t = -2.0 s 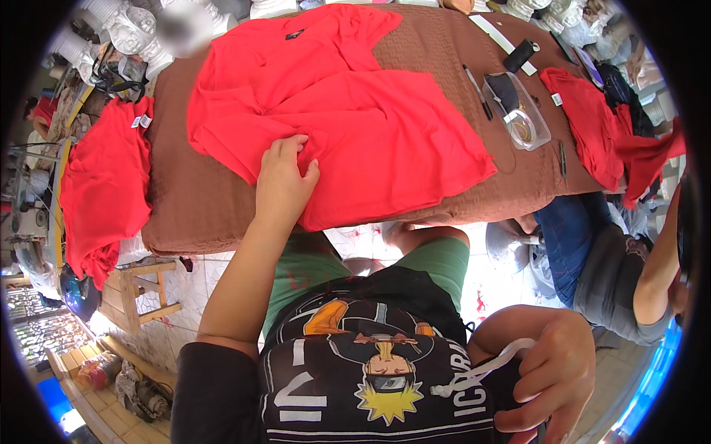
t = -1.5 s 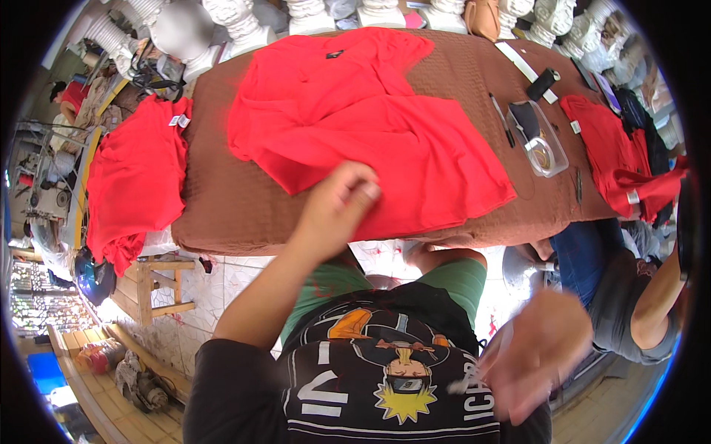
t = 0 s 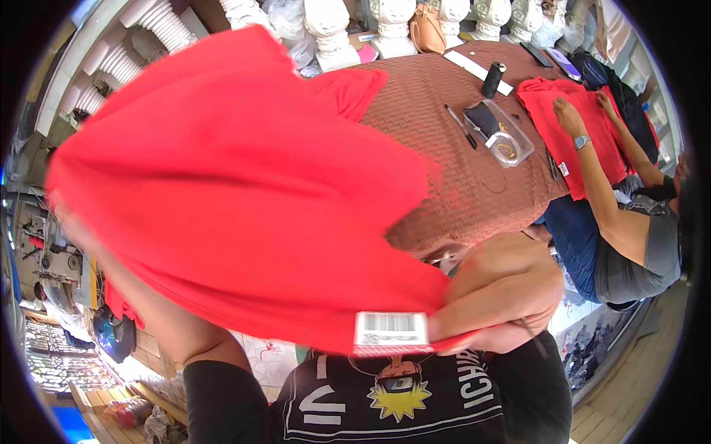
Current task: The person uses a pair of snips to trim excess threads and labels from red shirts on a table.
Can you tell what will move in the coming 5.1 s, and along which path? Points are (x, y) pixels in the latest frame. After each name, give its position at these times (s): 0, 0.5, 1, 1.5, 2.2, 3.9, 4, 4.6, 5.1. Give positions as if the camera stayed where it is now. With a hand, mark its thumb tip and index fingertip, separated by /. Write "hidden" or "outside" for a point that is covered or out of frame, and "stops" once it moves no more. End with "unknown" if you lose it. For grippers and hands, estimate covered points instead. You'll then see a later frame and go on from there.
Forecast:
red T-shirt: (239, 194) (296, 155) (348, 168) (348, 168) (326, 177) (329, 170) (329, 170) (323, 180) (323, 181)
thread snips with white strap: hidden (473, 199) (491, 190) (501, 184) (427, 216) (441, 224) (446, 216) (407, 211) (407, 215)
left hand: (68, 189)/(74, 166) outside (402, 204)/(407, 191) (404, 216)/(404, 211) (381, 221)/(380, 206) (365, 234)/(361, 229) (363, 235)/(359, 229) (389, 228)/(377, 214) (385, 226)/(380, 217)
right hand: (435, 350)/(428, 325) (428, 196)/(424, 192) (536, 139)/(541, 127) (481, 195)/(484, 179) (417, 223)/(416, 212) (446, 231)/(442, 217) (449, 224)/(445, 209) (398, 216)/(399, 207) (397, 219)/(400, 212)

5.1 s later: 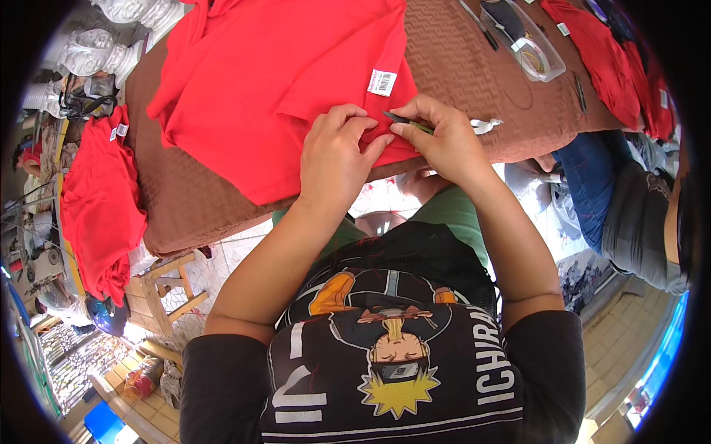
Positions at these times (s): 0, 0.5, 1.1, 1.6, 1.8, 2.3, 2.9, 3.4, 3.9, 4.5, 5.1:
thread snips with white strap: (409, 123) (409, 123) (404, 130) (404, 128) (413, 133) (430, 144) (397, 135) (429, 122) (430, 149) (463, 129) (448, 140)
left hand: (378, 137)/(370, 125) (373, 127)/(365, 123) (366, 119)/(358, 116) (366, 150)/(362, 155) (309, 144)/(310, 164) (357, 158)/(349, 153) (365, 153)/(363, 147) (276, 146)/(269, 140) (332, 220)/(331, 205) (326, 110)/(318, 97) (400, 160)/(404, 145)
right hand: (396, 128)/(398, 118) (396, 129)/(400, 119) (396, 137)/(394, 123) (398, 135)/(397, 119) (403, 143)/(403, 120) (429, 149)/(423, 138) (399, 145)/(397, 126) (419, 132)/(422, 108) (422, 157)/(422, 137) (434, 134)/(437, 133) (428, 146)/(426, 138)

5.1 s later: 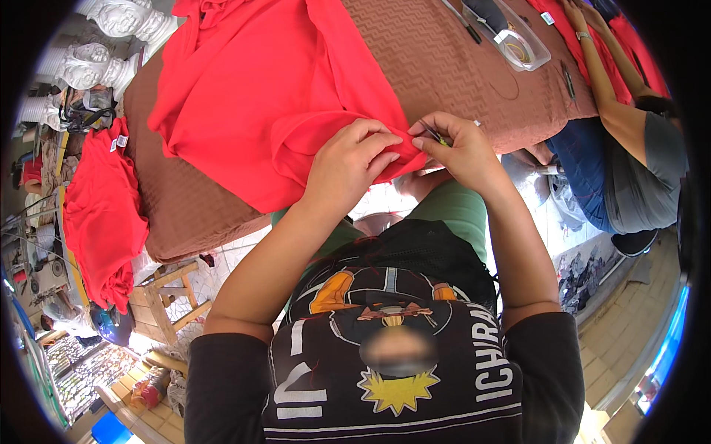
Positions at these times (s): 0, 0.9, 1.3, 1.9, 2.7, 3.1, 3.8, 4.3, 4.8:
red T-shirt: (278, 91) (274, 91) (275, 90) (270, 91) (265, 90) (265, 91) (265, 87) (260, 91) (224, 103)
thread snips with white strap: (435, 134) (434, 135) (437, 131) (432, 134) (403, 147) (403, 146) (395, 147) (395, 139) (467, 98)
left hand: (389, 156)/(393, 142) (383, 140)/(372, 121) (374, 126)/(367, 119) (372, 123)/(367, 121) (372, 120)/(370, 119) (368, 118)/(365, 119) (368, 119)/(366, 119) (365, 113)/(366, 117) (378, 279)/(390, 258)
right hand: (416, 141)/(414, 134) (416, 143)/(414, 133) (420, 138)/(419, 125) (418, 139)/(419, 126) (393, 152)/(393, 136) (395, 151)/(394, 136) (388, 151)/(387, 138) (390, 145)/(389, 128) (447, 100)/(451, 80)

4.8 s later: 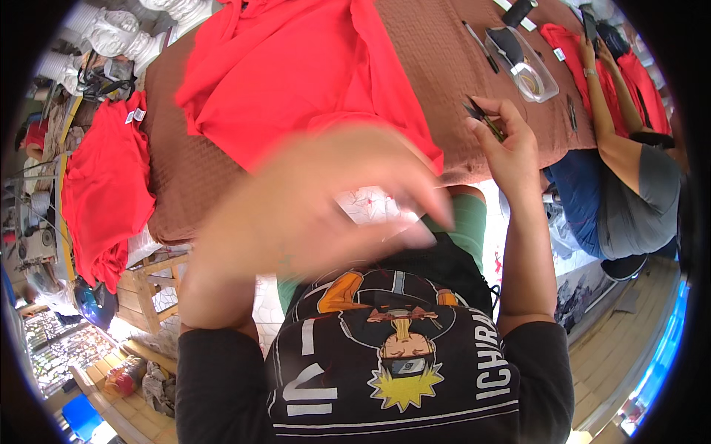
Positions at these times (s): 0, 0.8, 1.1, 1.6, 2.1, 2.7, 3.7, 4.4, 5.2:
red T-shirt: (306, 78) (258, 54) (252, 39) outside hidden hidden (324, 55) (329, 92) (343, 89)
thread snips with white strap: (485, 120) (400, 131) (455, 94) hidden hidden hidden (372, 157) (505, 107) (375, 125)
left hand: (426, 255)/(435, 238) (392, 177)/(392, 126) (308, 120)/(315, 86) (110, 145)/(109, 124) unknown
right hand: (469, 120)/(473, 102) (381, 145)/(384, 122) (435, 94)/(436, 77) (643, 124)/(652, 106) unknown

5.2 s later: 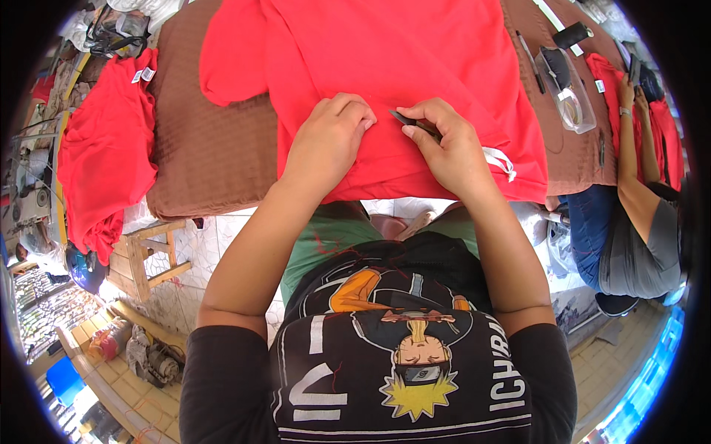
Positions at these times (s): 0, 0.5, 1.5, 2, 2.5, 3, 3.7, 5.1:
thread snips with white strap: (417, 124) (407, 122) (408, 141) (432, 118) (387, 158) (372, 157) (482, 114) (566, 135)
left hand: (365, 124)/(367, 117) (377, 162)/(375, 161) (367, 133)/(365, 129) (269, 192)/(277, 198) (350, 158)/(344, 149) (341, 152)/(341, 149) (317, 168)/(305, 157) (294, 239)/(289, 234)
right hand: (408, 128)/(406, 115) (411, 129)/(405, 114) (408, 148)/(401, 133) (422, 128)/(418, 107) (381, 164)/(375, 153) (373, 164)/(366, 152) (483, 125)/(471, 98) (564, 147)/(552, 127)

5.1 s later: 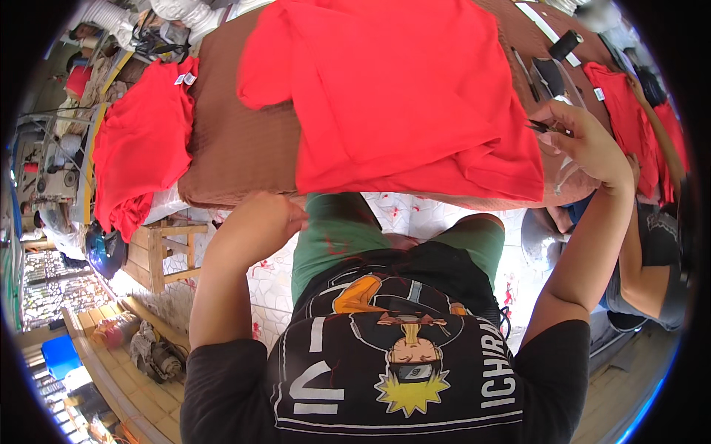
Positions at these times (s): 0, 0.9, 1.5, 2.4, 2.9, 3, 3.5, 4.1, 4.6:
red T-shirt: (394, 94) (394, 78) (393, 74) (392, 87) (391, 88) (388, 87) (391, 86) (383, 72) (398, 67)
thread snips with white strap: (550, 129) (526, 107) (414, 119) (390, 135) (390, 140) (388, 138) (430, 115) (477, 131) (489, 167)
left hand: (305, 227)/(301, 223) (287, 114)/(294, 107) (370, 138)/(367, 117) (356, 126)/(354, 127) (353, 115)/(357, 121) (357, 122)/(361, 128) (317, 189)/(315, 166) (319, 117)/(321, 108) (339, 130)/(328, 121)
right hand: (549, 140)/(536, 123) (496, 112)/(495, 115) (401, 130)/(409, 107) (390, 141)/(386, 130) (389, 146)/(383, 134) (387, 144)/(383, 133) (419, 128)/(422, 105) (465, 138)/(466, 125) (471, 182)/(474, 178)

